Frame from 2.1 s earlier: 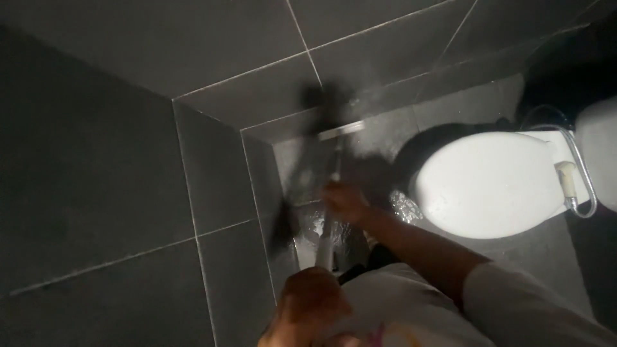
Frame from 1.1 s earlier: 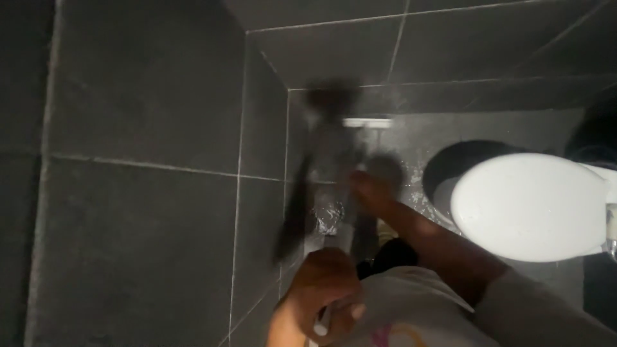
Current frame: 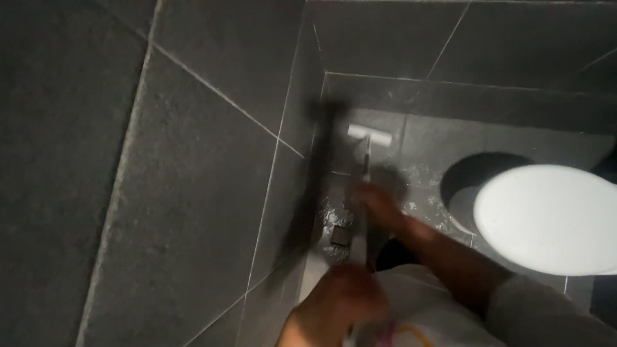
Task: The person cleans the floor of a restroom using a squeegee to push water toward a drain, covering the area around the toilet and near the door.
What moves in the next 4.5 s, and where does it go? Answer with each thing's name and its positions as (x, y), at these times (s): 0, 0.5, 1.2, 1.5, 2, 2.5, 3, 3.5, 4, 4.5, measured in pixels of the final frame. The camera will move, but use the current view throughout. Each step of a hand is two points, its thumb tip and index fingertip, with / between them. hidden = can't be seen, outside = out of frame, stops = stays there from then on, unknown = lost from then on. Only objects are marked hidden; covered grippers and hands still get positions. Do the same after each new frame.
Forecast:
long-handled white and grey floor squeegee: (361, 222) (347, 250) (296, 291) (317, 272) (301, 319) (327, 288) (372, 282) (395, 340) outside outside
left hand: (382, 326)/(376, 299) outside/(329, 334) outside outside outside outside outside outside outside outside
right hand: (357, 201)/(351, 195) (359, 226)/(355, 219) (317, 265)/(314, 261) (325, 229)/(320, 227) (320, 280)/(312, 270) (340, 253)/(337, 246) (370, 241)/(367, 240) (390, 286)/(386, 282) (398, 302)/(395, 296) (386, 294)/(388, 292)

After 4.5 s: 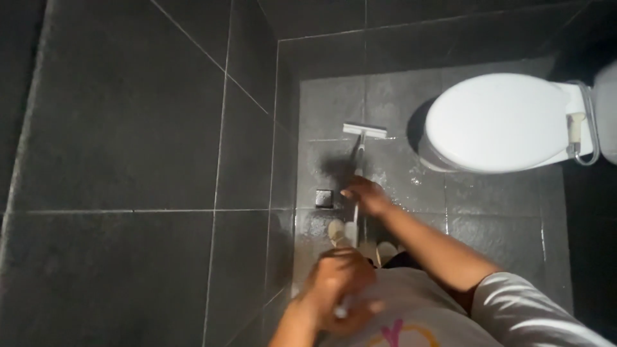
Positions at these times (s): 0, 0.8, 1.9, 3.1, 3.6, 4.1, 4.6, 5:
long-handled white and grey floor squeegee: (355, 214) (355, 234) (281, 277) (360, 267) (383, 252) (430, 262) (427, 259) (397, 246)
left hand: (372, 306)/(366, 285) outside/(385, 313) outside outside outside/(392, 346) outside/(410, 333) outside/(405, 329) outside/(398, 343)
right hand: (344, 193)/(347, 192) (342, 209)/(339, 206) (299, 245)/(298, 241) (364, 242)/(360, 237) (372, 225)/(377, 223) (425, 249)/(420, 241) (417, 242)/(415, 235) (381, 225)/(389, 225)

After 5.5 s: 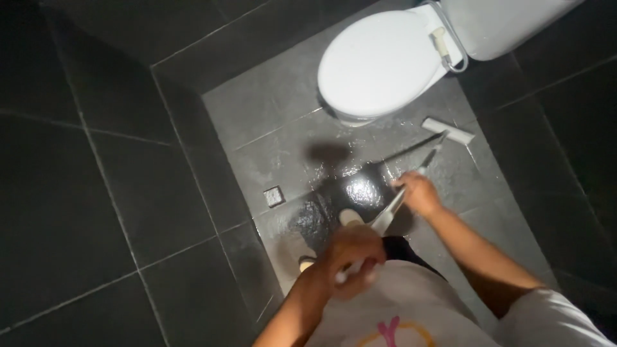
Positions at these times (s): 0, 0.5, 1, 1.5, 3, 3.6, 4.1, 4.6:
long-handled white and grey floor squeegee: (395, 202) (411, 194) (408, 208) (401, 217) outside outside outside outside
left hand: (374, 274)/(376, 268) (416, 305)/(426, 275) (418, 314)/(423, 289) (400, 326)/(401, 309) outside outside outside outside
right hand: (397, 186)/(397, 184) (402, 175)/(402, 175) (403, 191)/(398, 187) (399, 197)/(395, 193) (290, 316)/(287, 314) (283, 298)/(283, 298) (279, 304)/(276, 303) outside

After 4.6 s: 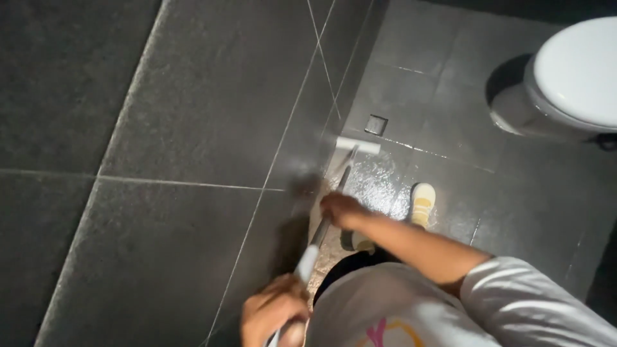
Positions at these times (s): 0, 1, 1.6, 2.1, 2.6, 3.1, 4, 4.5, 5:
long-handled white and grey floor squeegee: (320, 231) (350, 293) (424, 336) (449, 311) (450, 331) outside outside outside outside
left hand: (299, 317)/(300, 310) outside outside outside outside outside outside outside outside
right hand: (326, 215)/(324, 211) (347, 266)/(344, 260) (404, 283)/(401, 282) (423, 261)/(427, 263) (439, 279)/(439, 276) (446, 308)/(449, 315) (511, 315)/(515, 327) (452, 303)/(459, 312) (434, 307)/(437, 320)

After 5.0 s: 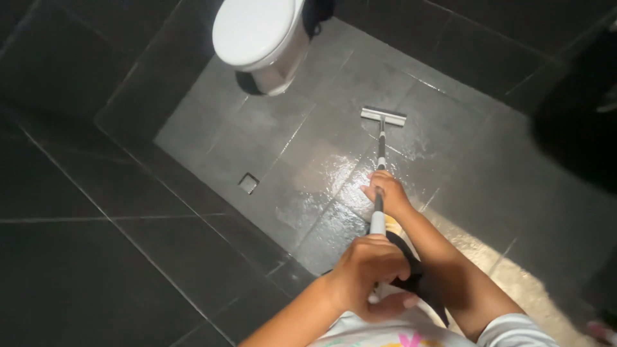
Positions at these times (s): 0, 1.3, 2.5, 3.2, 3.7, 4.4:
long-handled white and grey floor squeegee: (379, 202) (352, 200) (386, 226) (419, 215) (445, 185) (417, 190)
left hand: (406, 300)/(392, 283) (329, 276)/(321, 264) (364, 313)/(364, 294) (405, 303)/(409, 274) (443, 256)/(443, 241) (419, 277)/(419, 257)
right hand: (362, 188)/(375, 190) (350, 188)/(356, 191) (374, 207)/(384, 213) (400, 198)/(409, 204) (425, 171)/(434, 175) (399, 176)/(406, 176)

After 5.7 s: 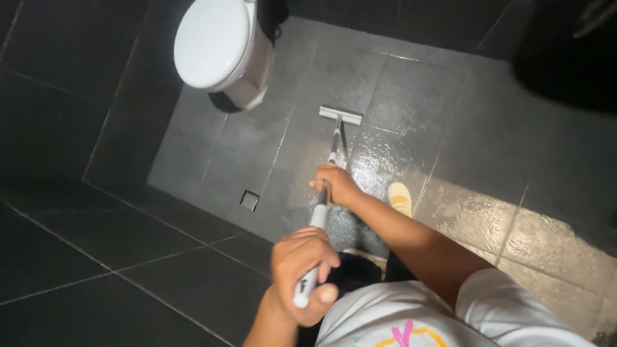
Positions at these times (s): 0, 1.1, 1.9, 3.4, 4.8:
long-handled white and grey floor squeegee: (324, 196) (250, 241) (239, 253) (354, 140) (532, 45)
left hand: (335, 291)/(329, 268) (196, 332)/(198, 323) (194, 327)/(191, 327) (365, 195)/(359, 190) (609, 30)/(582, 38)
right hand: (311, 186)/(324, 187) (253, 234)/(265, 231) (246, 246)/(255, 242) (345, 137)/(352, 139) (493, 71)/(495, 78)

